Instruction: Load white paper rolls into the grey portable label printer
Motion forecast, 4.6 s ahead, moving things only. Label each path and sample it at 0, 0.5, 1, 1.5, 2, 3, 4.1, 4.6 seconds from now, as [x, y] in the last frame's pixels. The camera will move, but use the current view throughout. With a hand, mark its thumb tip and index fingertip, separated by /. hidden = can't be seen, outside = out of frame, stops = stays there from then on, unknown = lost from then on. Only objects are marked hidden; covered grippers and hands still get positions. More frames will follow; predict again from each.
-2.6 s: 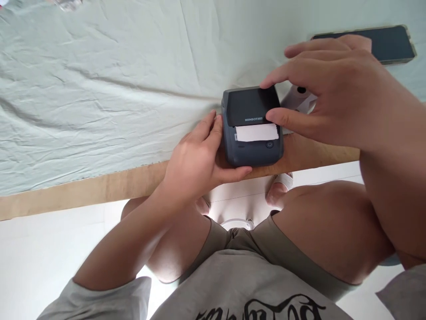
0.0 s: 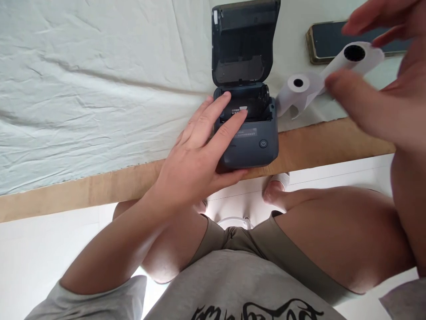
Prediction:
thick white paper roll with small core: [292, 94] [302, 82] [260, 83] [246, 91] [240, 115] [249, 130] hidden hidden
left hand: [241, 168]/[247, 115] [244, 163]/[251, 125] [241, 166]/[232, 100] [220, 143]/[207, 75] [231, 152]/[233, 104] [234, 156]/[245, 149] [235, 175]/[218, 118] [236, 175]/[213, 116]
right hand: [336, 71]/[334, 39] [281, 102]/[275, 60] [265, 90]/[239, 74] [249, 96]/[251, 97] [246, 113]/[247, 120] [269, 77]/[252, 56] [246, 116]/[233, 95] [228, 112]/[231, 94]

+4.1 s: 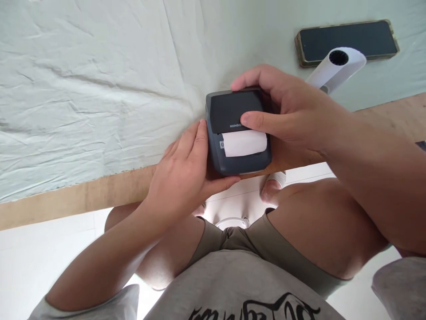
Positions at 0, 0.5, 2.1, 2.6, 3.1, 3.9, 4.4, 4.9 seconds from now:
thick white paper roll with small core: hidden hidden [243, 123] [269, 103] [302, 77] [292, 88] stops
thin white paper roll with wide core: [332, 70] [332, 70] [332, 70] [332, 70] [332, 70] [332, 70] [331, 67] [250, 103]
left hand: [232, 176]/[213, 121] [233, 176]/[209, 120] [238, 169]/[215, 112] [241, 172]/[219, 113] [237, 167]/[215, 113] [230, 169]/[221, 112] stops
right hand: [240, 120]/[228, 99] [223, 116]/[226, 99] [240, 108]/[238, 107] unknown

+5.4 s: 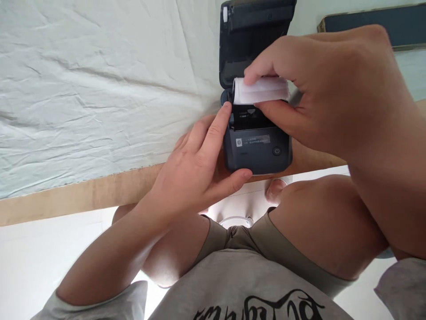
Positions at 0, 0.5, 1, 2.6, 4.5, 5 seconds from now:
thin white paper roll with wide core: [261, 91] [253, 119] [261, 127] hidden hidden hidden
left hand: [253, 176]/[238, 105] [248, 173]/[243, 109] [240, 168]/[257, 151] [247, 180]/[226, 118] [249, 179]/[228, 116] [247, 157]/[229, 113]
right hand: [268, 97]/[245, 85] [271, 116]/[258, 131] [293, 70]/outside [248, 119]/[298, 138] unknown

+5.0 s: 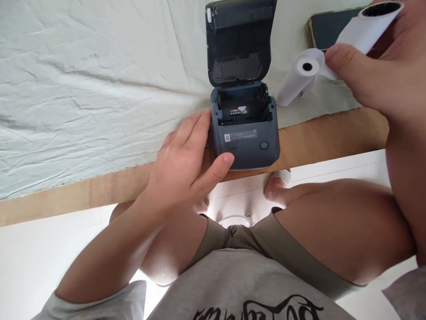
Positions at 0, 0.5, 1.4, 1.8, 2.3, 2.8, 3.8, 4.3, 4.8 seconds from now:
thick white paper roll with small core: [298, 78] [298, 78] [264, 81] [247, 83] [250, 92] [246, 106] [248, 120] [249, 129] hidden
left hand: [234, 152]/[220, 111] [232, 154]/[218, 113] [232, 156]/[223, 114] [232, 159]/[219, 113] [231, 163]/[222, 100] [233, 163]/[231, 104] [235, 168]/[245, 144] [234, 169]/[245, 150] [243, 168]/[247, 118]

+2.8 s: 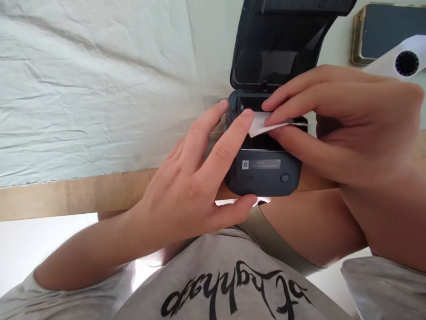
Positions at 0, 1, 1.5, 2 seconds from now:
thick white paper roll with small core: [272, 123] [268, 136] [266, 147] hidden
left hand: [247, 188]/[258, 123] [247, 189]/[261, 166] [245, 190]/[261, 175] [252, 187]/[272, 140]

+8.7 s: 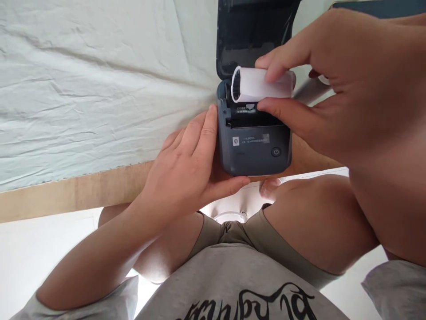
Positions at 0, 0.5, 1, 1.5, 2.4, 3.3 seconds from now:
thin white paper roll with wide core: hidden [255, 111] [258, 121] hidden hidden hidden
left hand: [251, 186]/[226, 110] [252, 181]/[237, 112] [239, 173]/[248, 143] [244, 178]/[246, 125] [235, 174]/[227, 103] [262, 171]/[223, 112]

